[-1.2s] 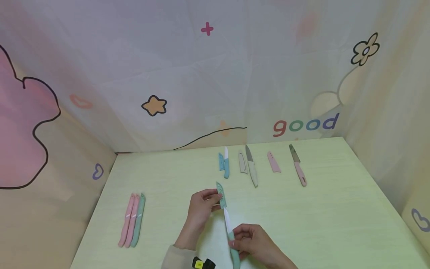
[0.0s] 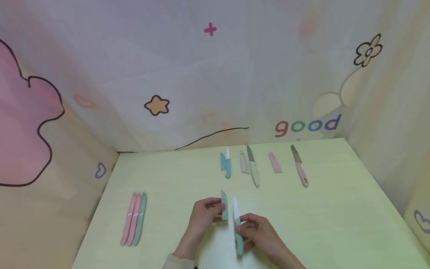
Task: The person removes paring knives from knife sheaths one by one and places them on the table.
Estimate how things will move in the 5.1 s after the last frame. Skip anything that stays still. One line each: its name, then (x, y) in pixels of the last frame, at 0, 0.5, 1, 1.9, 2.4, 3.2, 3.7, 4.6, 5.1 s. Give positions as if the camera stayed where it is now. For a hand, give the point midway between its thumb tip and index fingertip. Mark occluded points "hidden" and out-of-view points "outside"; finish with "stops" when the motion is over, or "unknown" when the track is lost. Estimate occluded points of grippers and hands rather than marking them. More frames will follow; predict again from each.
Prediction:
green-handled paring knife with white blade: (238, 225) (238, 218) (237, 213) (234, 207) (233, 204) (223, 196) (217, 189) (212, 177) (211, 173)
green knife sheath: (224, 205) (226, 209) (228, 212) (228, 214) (227, 213) (218, 203) (212, 195) (207, 183) (205, 178)
left hand: (225, 198) (227, 202) (228, 205) (229, 207) (228, 205) (219, 197) (212, 189) (207, 178) (206, 173)
right hand: (235, 219) (235, 213) (235, 209) (233, 202) (231, 201) (223, 192) (217, 185) (213, 175) (211, 170)

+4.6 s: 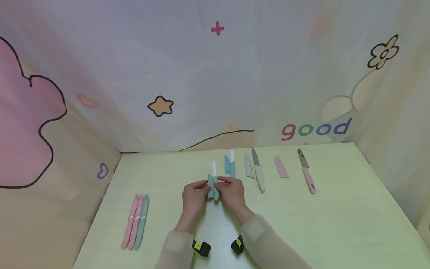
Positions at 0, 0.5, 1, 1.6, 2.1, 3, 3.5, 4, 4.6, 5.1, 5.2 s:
green-handled paring knife with white blade: (216, 180) (214, 176) (214, 172) (214, 170) (213, 168) stops
green knife sheath: (210, 186) (209, 181) (209, 176) (210, 174) (210, 171) stops
left hand: (211, 181) (209, 175) (208, 170) (209, 170) (209, 170) (211, 166) (211, 165) (210, 166) (202, 172) (196, 183) (192, 185)
right hand: (217, 178) (215, 173) (216, 169) (214, 168) (214, 174) (215, 168) (215, 169) (217, 167) (216, 172) (205, 186) (202, 189)

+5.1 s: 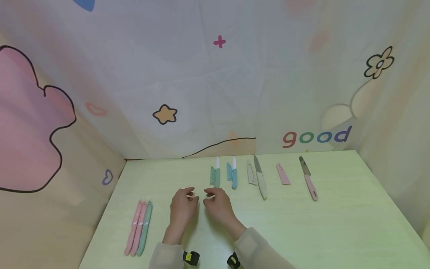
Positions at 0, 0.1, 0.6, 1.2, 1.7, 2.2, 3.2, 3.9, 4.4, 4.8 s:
green-handled paring knife with white blade: (145, 230) (145, 230) (145, 230) hidden hidden hidden (174, 242) (178, 236) (181, 236) (187, 233)
green knife sheath: (149, 211) (149, 211) (149, 211) (149, 206) (151, 208) (156, 209) (173, 214) (174, 215) (178, 214) (183, 211)
left hand: (198, 189) (195, 191) (170, 201) (163, 209) (164, 209) (168, 208) (177, 209) (177, 212) (180, 212) (186, 209)
right hand: (207, 192) (204, 195) (194, 204) (190, 208) (185, 213) (180, 219) (178, 219) (181, 219) (185, 218) (188, 218)

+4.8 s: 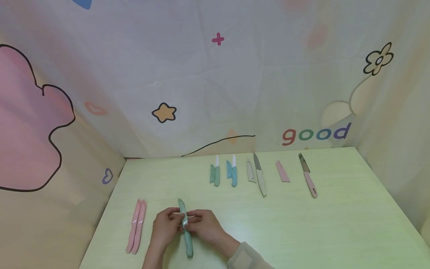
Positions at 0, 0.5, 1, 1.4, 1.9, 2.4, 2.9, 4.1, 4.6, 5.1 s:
green-handled paring knife with white blade: (187, 231) (195, 230) (206, 230) (216, 231) (225, 232) (234, 233) (241, 233) (242, 235) stops
green knife sheath: (183, 209) (192, 208) (203, 207) (214, 208) (223, 209) (233, 210) (238, 210) (240, 212) stops
left hand: (186, 207) (196, 206) (207, 206) (216, 206) (224, 207) (234, 208) (239, 208) stops
right hand: (188, 216) (195, 215) (205, 214) (215, 214) (224, 214) (232, 217) (238, 220) (240, 226) stops

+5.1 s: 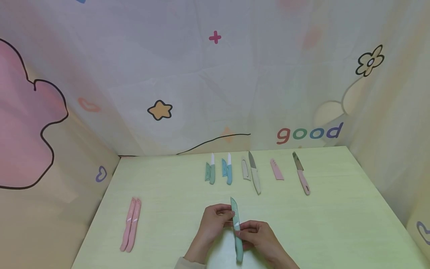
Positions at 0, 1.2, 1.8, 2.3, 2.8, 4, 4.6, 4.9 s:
green-handled paring knife with white blade: (238, 233) (237, 235) (236, 238) (235, 240) (234, 242) stops
green knife sheath: (235, 211) (234, 209) (232, 207) (229, 206) (226, 204) (225, 204) (221, 203) (221, 205)
left hand: (235, 205) (234, 204) (231, 202) (229, 200) (226, 199) (225, 198) (221, 198) (221, 199)
right hand: (236, 224) (236, 227) (235, 231) (234, 232) (233, 235) stops

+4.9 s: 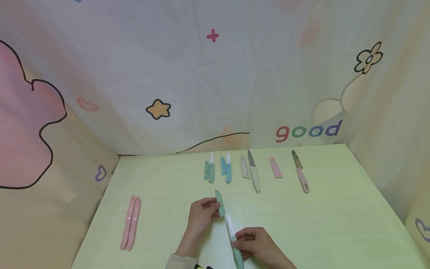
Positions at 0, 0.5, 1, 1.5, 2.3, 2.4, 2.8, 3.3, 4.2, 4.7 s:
green-handled paring knife with white blade: (234, 242) (236, 236) (238, 230) (239, 226) (238, 221) (238, 221) (236, 220) (236, 218) (235, 216) (228, 212)
green knife sheath: (220, 203) (221, 209) (224, 213) (228, 217) (231, 221) (231, 222) (230, 222) (230, 223) (229, 224) (222, 219)
left hand: (220, 198) (222, 202) (224, 205) (229, 212) (231, 217) (231, 218) (231, 218) (230, 219) (229, 220) (224, 214)
right hand: (233, 235) (235, 226) (236, 221) (237, 220) (236, 217) (236, 217) (235, 215) (234, 214) (233, 213) (227, 209)

